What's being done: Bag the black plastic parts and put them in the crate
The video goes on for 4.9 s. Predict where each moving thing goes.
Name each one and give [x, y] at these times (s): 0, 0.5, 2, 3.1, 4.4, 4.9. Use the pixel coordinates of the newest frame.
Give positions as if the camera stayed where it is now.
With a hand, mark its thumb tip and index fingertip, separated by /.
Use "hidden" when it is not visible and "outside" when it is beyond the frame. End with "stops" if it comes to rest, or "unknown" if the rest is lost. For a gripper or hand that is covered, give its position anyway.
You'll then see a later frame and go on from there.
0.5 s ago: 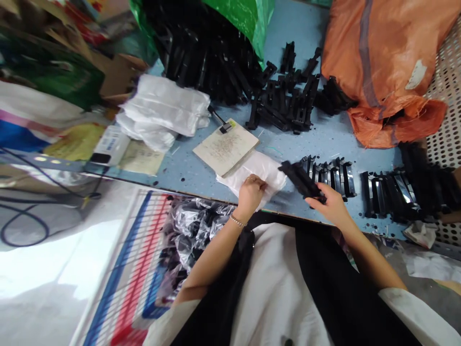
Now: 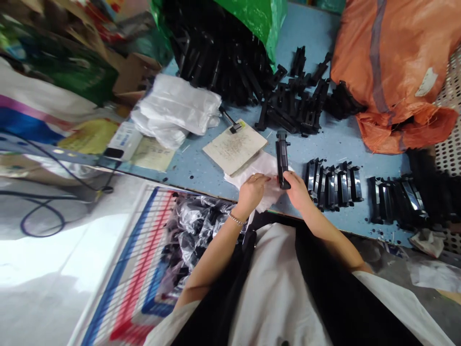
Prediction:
pair of black plastic parts: [314, 180] [314, 180] [308, 159] [288, 154] hidden hidden
pair of black plastic parts: [282, 159] [283, 193] hidden hidden hidden hidden
pair of black plastic parts: [328, 187] [328, 187] [328, 187] [328, 187] [315, 188] [306, 187]
left hand: [262, 184]/[269, 182] [259, 187]/[261, 165] [237, 233]/[230, 241] [262, 184]/[271, 183] unknown
right hand: [289, 173]/[283, 178] [292, 195]/[282, 208] [320, 159]/[311, 148] [292, 167]/[291, 171] [319, 196]/[320, 183] [311, 194]/[308, 194]

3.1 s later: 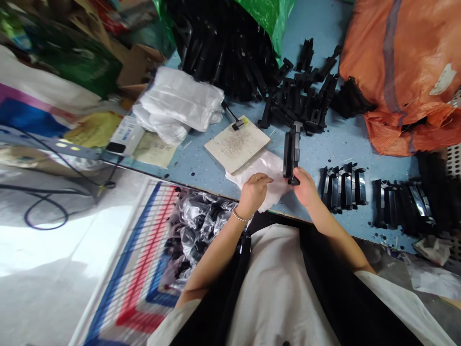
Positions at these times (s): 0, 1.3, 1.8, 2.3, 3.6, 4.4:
pair of black plastic parts: [331, 188] [317, 189] [309, 188] [294, 192] hidden hidden
pair of black plastic parts: [346, 186] [346, 186] [346, 186] [346, 186] [337, 187] [293, 195]
right hand: [296, 168]/[294, 171] [321, 198]/[323, 184] [314, 196]/[310, 196] [295, 200]/[287, 201] [340, 199]/[343, 191] [298, 205]/[290, 205]

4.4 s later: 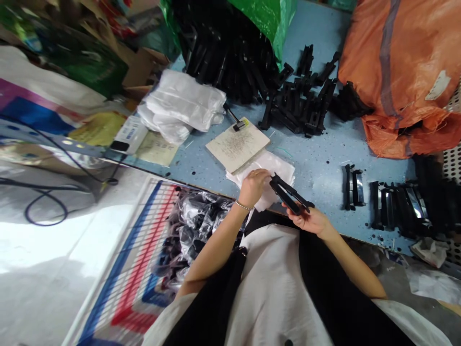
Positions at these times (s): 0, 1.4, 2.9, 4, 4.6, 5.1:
pair of black plastic parts: [354, 186] [334, 185] [286, 190] hidden hidden hidden
pair of black plastic parts: hidden hidden hidden [332, 129] [330, 181] [322, 180]
small clear plastic bag: hidden [264, 179] [277, 184] hidden hidden hidden
right hand: [296, 205]/[288, 205] [337, 194]/[334, 191] [289, 204]/[289, 201] [326, 134]/[327, 142] [333, 167]/[332, 169] [314, 183]/[316, 186]

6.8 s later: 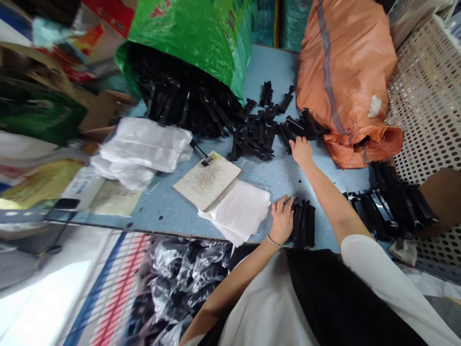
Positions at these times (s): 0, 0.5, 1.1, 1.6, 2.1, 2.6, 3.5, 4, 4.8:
pair of black plastic parts: [308, 224] [308, 224] [308, 224] [308, 224] [308, 224] [308, 224] [308, 224] [308, 224] [322, 201]
pair of black plastic parts: [297, 222] [300, 223] [300, 223] [300, 223] [300, 223] [300, 223] [300, 223] [300, 223] [309, 204]
pair of black plastic parts: [288, 136] [282, 184] [272, 194] [284, 218] [297, 206] stops
pair of black plastic parts: hidden hidden hidden [307, 133] [285, 198] [269, 194] [279, 200] [285, 204] [285, 204]
pair of black plastic parts: hidden hidden hidden hidden [299, 130] [299, 130] [272, 182] [268, 196] [271, 213]
left hand: [289, 210]/[292, 198] [286, 185]/[276, 170] [273, 191]/[273, 182] [280, 201]/[277, 187] [288, 191]/[289, 190] [267, 185]/[270, 186] [276, 182]/[269, 171] [273, 192]/[269, 181] [270, 200]/[273, 199]
right hand: [293, 140]/[296, 140] [294, 182]/[293, 180] [275, 217]/[282, 215] [310, 136]/[308, 136] [293, 182]/[295, 178] [274, 225]/[280, 217] [287, 205]/[284, 190] [277, 206]/[281, 208] [305, 213]/[305, 196]

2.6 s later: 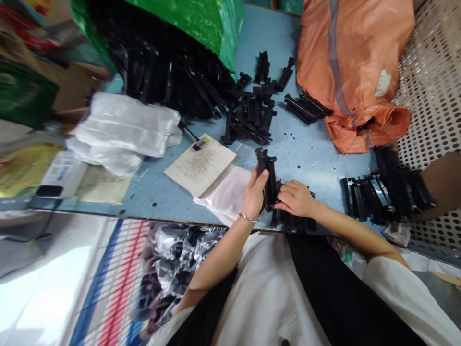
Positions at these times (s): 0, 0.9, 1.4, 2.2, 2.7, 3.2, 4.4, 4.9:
pair of black plastic parts: [310, 223] [310, 223] [310, 223] [323, 188] stops
pair of black plastic parts: [297, 224] [297, 224] [297, 224] [310, 194] stops
pair of black plastic parts: [267, 179] [278, 185] [283, 189] stops
pair of black plastic parts: [300, 109] [270, 166] [265, 181] [269, 198] [276, 200] [259, 216] [247, 219] [171, 266]
small clear plastic bag: [228, 194] [228, 194] [228, 194] [228, 194] [235, 191] [237, 193] [226, 202] [185, 245]
left hand: [265, 169]/[268, 171] [274, 166]/[267, 155] [271, 177]/[267, 165] [268, 185]/[272, 184] [250, 201]/[251, 204] [236, 195]/[241, 195] [238, 220]/[240, 205] [201, 272]/[209, 258]
right hand: [272, 210]/[278, 202] [286, 190]/[283, 175] [275, 191]/[280, 193] [305, 198]/[305, 182] [286, 216]/[283, 209] [279, 215]/[267, 222] [270, 208]/[258, 223] [270, 214]/[271, 201]

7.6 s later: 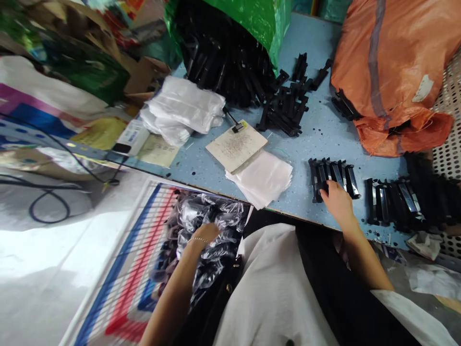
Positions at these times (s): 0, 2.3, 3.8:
pair of black plastic parts: [335, 175] [324, 179] [306, 187]
right hand: [321, 190]/[324, 184] [327, 187]/[328, 183] [308, 198]/[301, 201]

